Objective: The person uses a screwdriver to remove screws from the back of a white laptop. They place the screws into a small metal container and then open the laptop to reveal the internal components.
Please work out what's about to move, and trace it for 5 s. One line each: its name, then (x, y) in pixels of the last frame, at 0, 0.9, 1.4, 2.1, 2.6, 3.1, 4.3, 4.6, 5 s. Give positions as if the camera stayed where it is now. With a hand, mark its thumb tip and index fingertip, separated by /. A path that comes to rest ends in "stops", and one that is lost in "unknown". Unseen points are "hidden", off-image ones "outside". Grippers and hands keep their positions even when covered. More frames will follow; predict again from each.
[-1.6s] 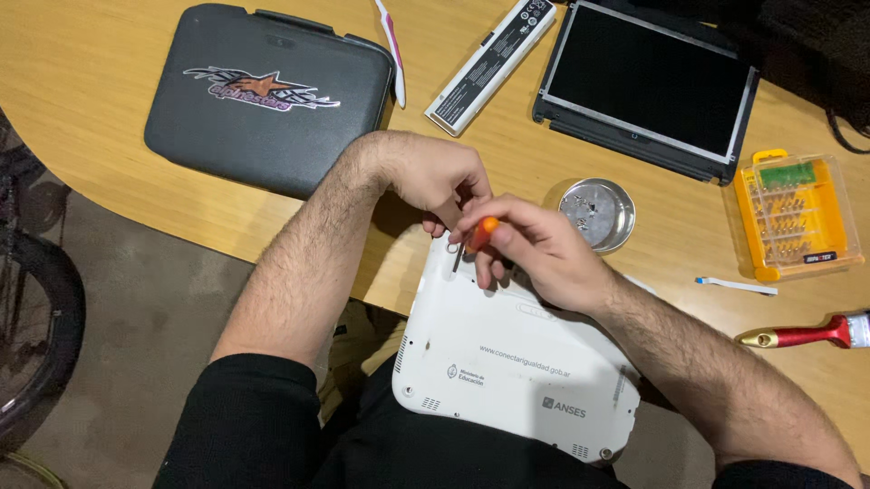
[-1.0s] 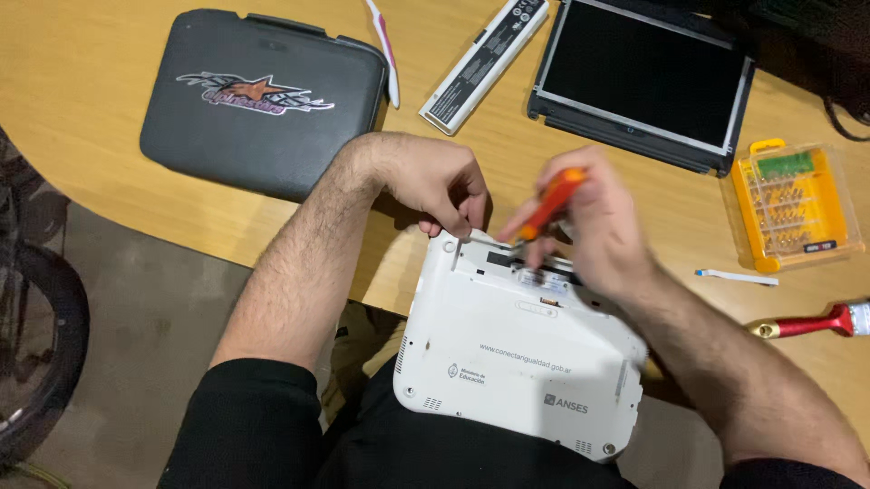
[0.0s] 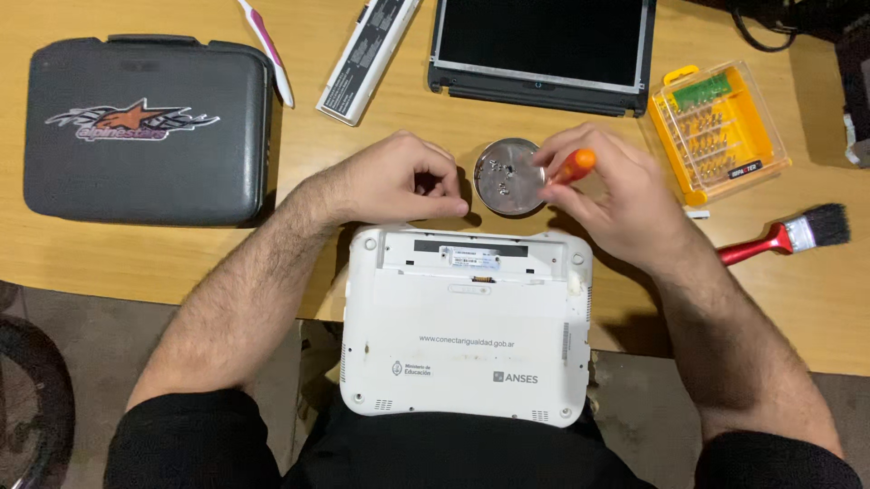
orange-red screwdriver: (568, 170) (598, 252) (594, 253) (599, 251) (589, 251) (603, 252) (621, 228) (602, 195) (563, 142)
left hand: (464, 213)/(453, 210) (481, 230)/(473, 234) (481, 177)/(497, 168) (485, 182)/(489, 172) (475, 180)/(492, 173) (473, 182)/(491, 176) (472, 189)/(486, 185) stops
right hand: (532, 187)/(555, 175) (565, 252)/(603, 231) (592, 261)/(596, 228) (601, 262)/(599, 232) (616, 244)/(573, 228) (583, 265)/(590, 230) (650, 231)/(619, 204) (556, 223)/(594, 173) (528, 167)/(537, 148)

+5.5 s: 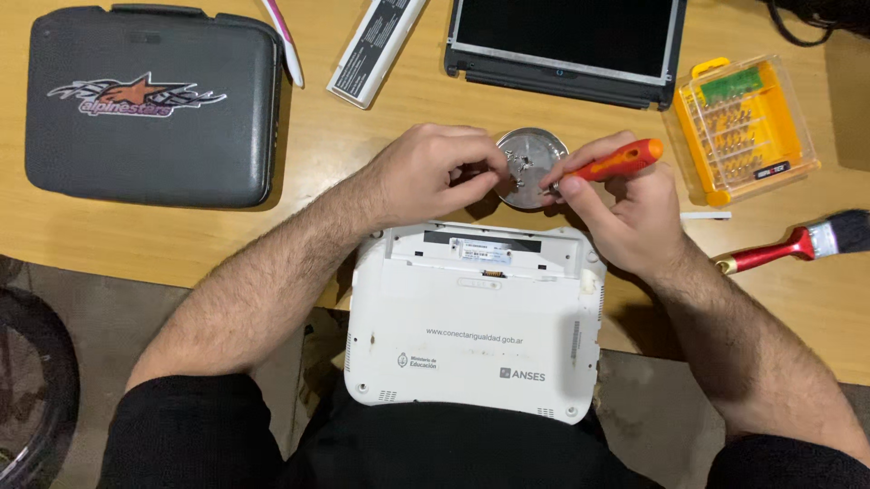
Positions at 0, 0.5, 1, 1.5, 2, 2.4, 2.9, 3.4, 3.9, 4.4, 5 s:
orange-red screwdriver: (605, 166) (592, 179) (583, 187) (576, 187) (579, 185) (587, 163) (698, 257) (647, 372) (614, 374) (622, 375) (623, 377)
left hand: (496, 176)/(500, 174) (465, 205)/(458, 206) (470, 228)/(463, 226) (423, 196)/(443, 197) (405, 283)/(401, 240) (411, 277)/(418, 228) (414, 249)/(420, 224) (412, 233)/(415, 206) stops
right hand: (561, 176)/(566, 167) (557, 192)/(563, 179) (548, 199)/(555, 185) (539, 200)/(547, 187) (542, 194)/(550, 186) (555, 171)/(567, 174) (650, 252)/(633, 247) (606, 376)/(695, 382) (588, 374)/(624, 377) (598, 376)/(634, 382) (604, 386)/(633, 385)

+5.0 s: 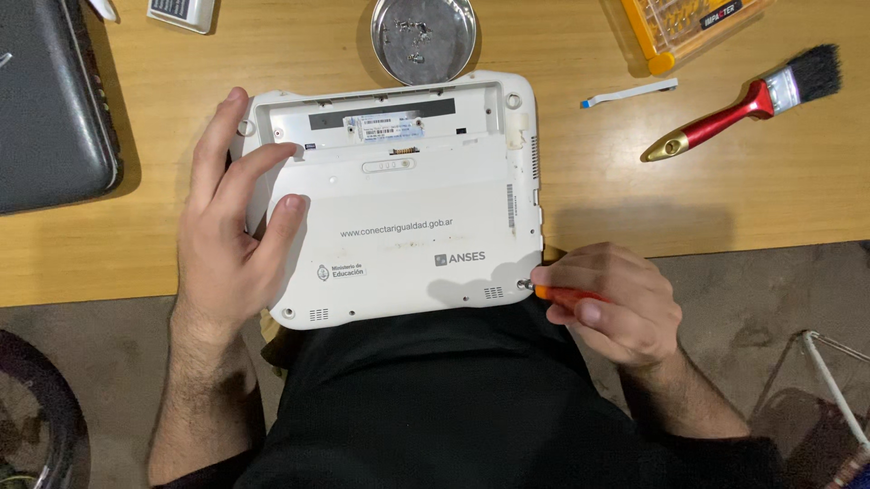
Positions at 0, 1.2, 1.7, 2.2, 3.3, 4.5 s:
orange-red screwdriver: (565, 296) (564, 318) (571, 313) (571, 311) (567, 301) (569, 303)
right hand: (548, 310)/(575, 304) (599, 375)/(579, 316) (601, 321)/(546, 311) (584, 355)/(591, 301) (591, 320)/(562, 300) (566, 317)/(589, 290)

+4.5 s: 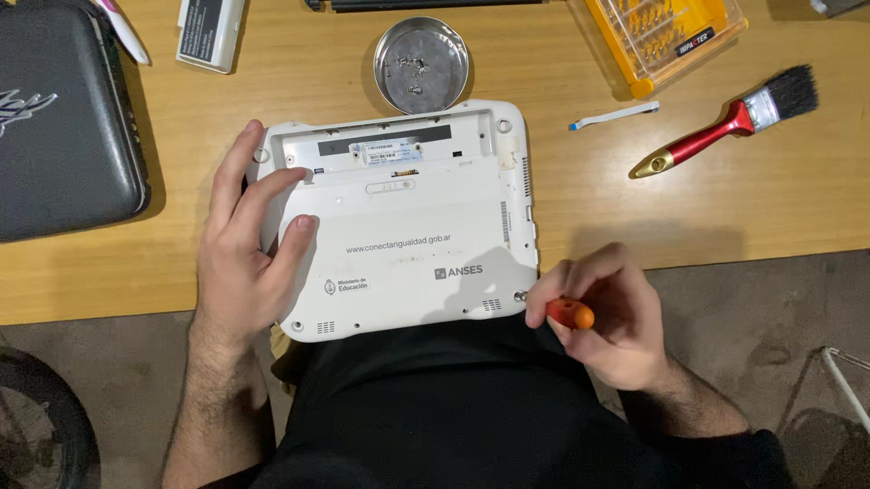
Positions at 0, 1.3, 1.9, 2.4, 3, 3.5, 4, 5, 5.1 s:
orange-red screwdriver: (561, 311) (564, 159) (507, 16) (428, 278) (509, 320) (494, 355) (487, 346) stops
right hand: (559, 324)/(581, 298) (503, 201)/(538, 142) (468, 41)/(480, 27) (417, 307)/(401, 284) (484, 330)/(494, 308) (471, 346)/(481, 337) (479, 385)/(486, 364) (504, 363)/(458, 356) (497, 415)/(499, 343)

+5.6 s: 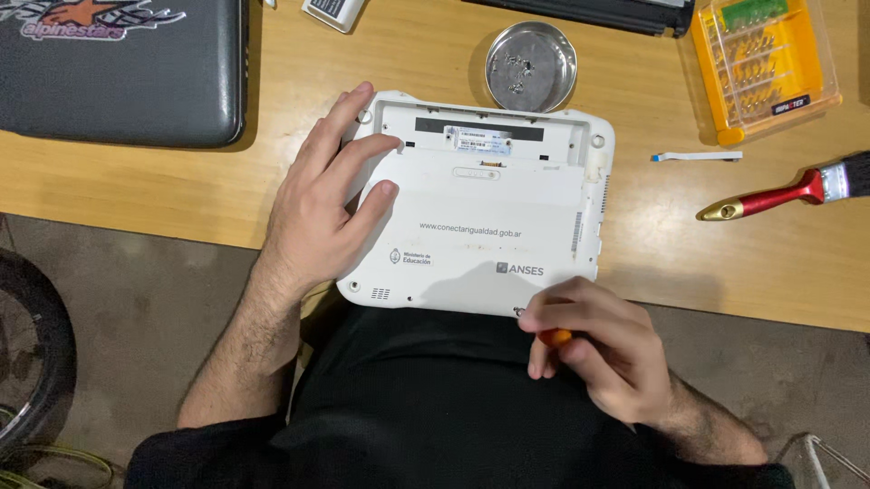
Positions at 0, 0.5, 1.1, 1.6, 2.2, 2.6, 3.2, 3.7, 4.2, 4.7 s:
orange-red screwdriver: (546, 331) (551, 336) (558, 335) (552, 342) (565, 343) (558, 339) (545, 355) (544, 356) (568, 344) (551, 348)
right hand: (566, 336)/(527, 327) (548, 361)/(562, 330) (568, 360)/(572, 323) (541, 365)/(567, 346) (581, 378)/(582, 338) (565, 373)/(576, 334) (543, 398)/(548, 353) (547, 407)/(567, 359) (578, 385)/(608, 351) (547, 388)/(542, 329)

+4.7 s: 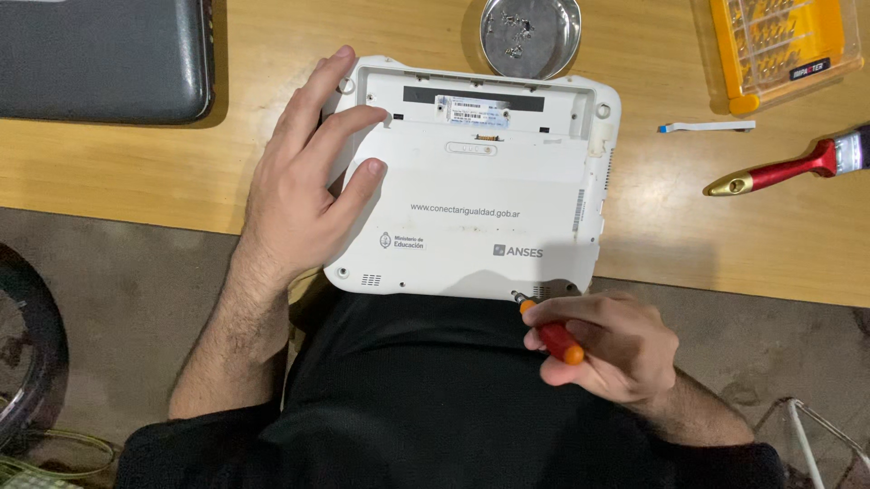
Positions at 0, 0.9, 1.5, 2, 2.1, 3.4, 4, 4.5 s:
right hand: (546, 377)/(541, 314) (572, 336)/(518, 298) (577, 343)/(570, 314) (572, 344)/(559, 321) (582, 333)/(545, 318) (568, 343)/(524, 326) (544, 345)/(536, 329) (583, 330)/(525, 316)

